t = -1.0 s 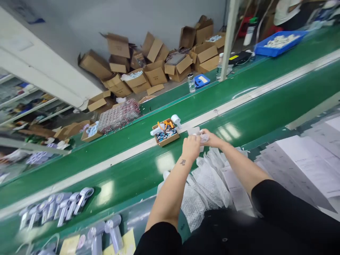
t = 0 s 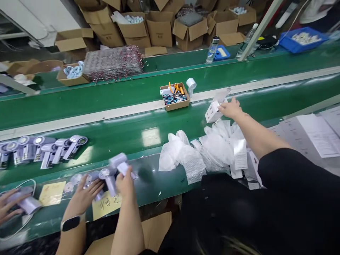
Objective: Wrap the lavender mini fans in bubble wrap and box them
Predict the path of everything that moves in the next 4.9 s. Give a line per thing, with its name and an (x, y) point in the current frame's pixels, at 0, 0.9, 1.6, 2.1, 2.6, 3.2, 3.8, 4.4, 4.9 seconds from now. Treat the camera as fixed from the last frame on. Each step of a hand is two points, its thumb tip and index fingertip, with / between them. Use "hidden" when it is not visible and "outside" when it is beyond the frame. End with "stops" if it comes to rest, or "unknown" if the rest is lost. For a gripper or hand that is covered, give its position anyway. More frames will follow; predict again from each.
lavender mini fan: (151, 172) (230, 166) (244, 178) (267, 185) (261, 178) outside (262, 145) (240, 83) (236, 87)
white product box: (217, 108) (230, 104) stops
white product box: hidden hidden hidden hidden hidden outside (319, 138) (219, 108) (223, 103)
bubble wrap bag: (192, 164) (191, 165) (198, 168) (211, 160) (213, 147) (226, 162) (200, 140) (202, 101) (201, 106)
right hand: (218, 107)/(220, 105) (221, 163)/(211, 156) (228, 172)/(219, 162) (237, 170)/(231, 163) (236, 162)/(238, 161) (272, 166)/(269, 169) (320, 157)/(311, 160) (217, 113)/(217, 107) (221, 110)/(219, 99)

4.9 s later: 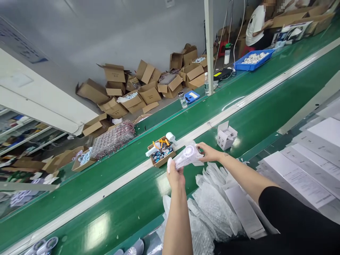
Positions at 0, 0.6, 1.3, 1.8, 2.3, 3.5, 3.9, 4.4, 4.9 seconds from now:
lavender mini fan: (185, 157) (196, 146) hidden hidden hidden hidden hidden hidden hidden
lavender mini fan: (137, 249) (137, 249) (143, 251) (205, 206) (224, 223) (228, 215) (232, 216) (228, 238) outside
white product box: (197, 154) (201, 150) (236, 129) stops
bubble wrap bag: (183, 157) (196, 146) hidden hidden hidden hidden hidden hidden hidden
bubble wrap bag: hidden hidden outside (179, 245) (184, 249) outside (182, 243) (184, 254) outside
left hand: (174, 159)/(173, 158) (209, 152)/(201, 146) outside outside/(194, 251) outside (167, 245)/(166, 240) (195, 233)/(189, 233) (180, 252)/(181, 251) outside
right hand: (200, 159)/(194, 149) (205, 156)/(200, 145) (181, 227)/(181, 221) (191, 218)/(189, 220) (208, 242)/(206, 234) (221, 224)/(218, 231) (224, 225)/(221, 228) outside/(210, 248) outside

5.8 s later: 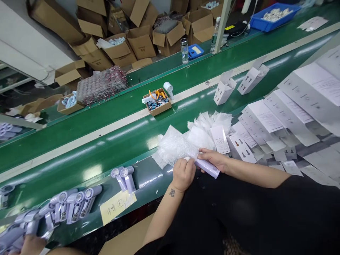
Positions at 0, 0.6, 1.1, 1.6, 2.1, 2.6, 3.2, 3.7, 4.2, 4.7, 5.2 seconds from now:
lavender mini fan: (205, 166) (206, 158) (195, 155) (187, 152) (170, 127) (177, 104) (188, 97) hidden hidden hidden hidden
lavender mini fan: (128, 178) (128, 178) (128, 178) (128, 178) (128, 178) (128, 178) (128, 178) (128, 178) (128, 176) (184, 143) (201, 167)
white product box: (241, 147) (241, 147) (241, 147) (246, 152) (199, 107) (187, 117) (187, 113) (194, 106) (209, 94) stops
bubble wrap bag: (178, 147) (205, 157) (193, 155) (184, 150) (167, 126) (175, 104) (188, 97) hidden hidden hidden hidden
left hand: (192, 166)/(193, 162) (193, 156)/(193, 153) (189, 148)/(183, 147) (176, 142)/(174, 141) (155, 123)/(156, 121) (166, 103)/(164, 105) (190, 101)/(189, 101) (198, 110)/(195, 102) (133, 177)/(130, 181) (186, 166)/(185, 166) (184, 163)/(186, 163)
right hand: (197, 157)/(197, 152) (217, 155)/(220, 155) (248, 166)/(263, 159) (277, 165)/(274, 164) (201, 92)/(199, 91) (186, 103)/(183, 100) (190, 102)/(188, 102) (191, 97)/(193, 99) (195, 88)/(192, 81) (176, 142)/(176, 140) (196, 166)/(189, 161)

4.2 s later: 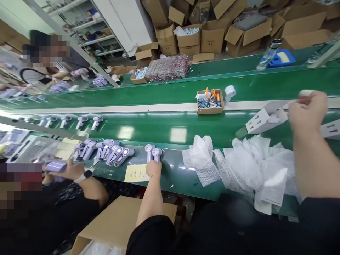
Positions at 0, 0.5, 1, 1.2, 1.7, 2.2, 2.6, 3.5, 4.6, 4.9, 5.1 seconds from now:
lavender mini fan: (157, 155) (224, 160) (238, 202) (247, 201) (250, 214) (246, 210) (252, 209) (267, 217) (290, 211) (270, 177) (254, 150)
bubble wrap bag: (206, 169) (206, 166) (208, 166) (209, 169) (220, 186) (225, 184) (229, 168) (244, 176) (280, 208) (262, 176) (248, 150)
left hand: (162, 161)/(159, 162) (214, 183)/(213, 181) (217, 182)/(219, 182) (214, 181)/(213, 183) (218, 185)/(214, 186) (226, 185)/(225, 185) (230, 193)/(233, 188) (248, 195)/(252, 197) (312, 214)/(293, 192) unknown
right hand: (283, 107)/(285, 97) (220, 155)/(220, 153) (239, 199)/(228, 185) (247, 199)/(236, 187) (250, 214)/(237, 198) (241, 208)/(235, 192) (244, 200)/(243, 191) (270, 203)/(269, 195) unknown

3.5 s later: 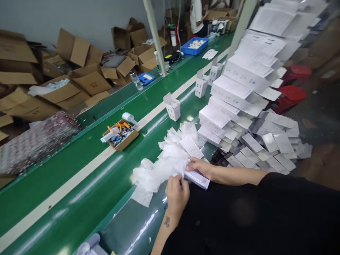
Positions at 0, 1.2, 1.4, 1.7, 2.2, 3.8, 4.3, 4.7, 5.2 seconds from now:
lavender mini fan: (194, 177) (201, 168) (178, 154) (159, 142) (136, 128) hidden hidden hidden hidden
lavender mini fan: (91, 247) hidden hidden hidden hidden hidden (179, 158) (182, 179) (188, 180)
white product box: (242, 76) (242, 76) (244, 73) (208, 77) (155, 127) (169, 113) (172, 109) stops
bubble wrap bag: (173, 167) (189, 167) (174, 158) (159, 150) (138, 138) hidden hidden hidden hidden
bubble wrap bag: hidden hidden hidden hidden hidden (148, 179) (148, 177) (148, 180) (157, 184)
left hand: (179, 177)/(181, 176) (186, 161)/(181, 156) unknown
right hand: (186, 169)/(187, 163) (249, 103)/(252, 99) (264, 80)/(266, 79) (228, 78)/(230, 76) (159, 128)/(153, 124) (164, 115)/(162, 114) (163, 161)/(163, 160) (165, 185)/(161, 184) (172, 187)/(170, 183)

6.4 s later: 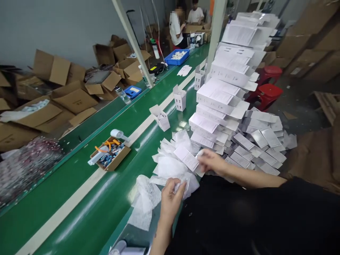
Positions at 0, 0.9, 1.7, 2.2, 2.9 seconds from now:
lavender mini fan: (180, 187) (132, 183) (136, 142) (145, 136) hidden
lavender mini fan: outside outside outside outside (163, 181)
white product box: (218, 96) (145, 128) (138, 141) (145, 138) (140, 142)
bubble wrap bag: (178, 184) (132, 186) (138, 144) (147, 135) hidden
left hand: (185, 185)/(183, 184) (103, 196)/(109, 203) (141, 141)/(141, 142) (119, 240)/(119, 250) (153, 211)/(154, 204)
right hand: (199, 160)/(200, 159) (153, 140)/(152, 129) (146, 146)/(139, 139) (151, 133)/(144, 130) (155, 180)/(156, 180)

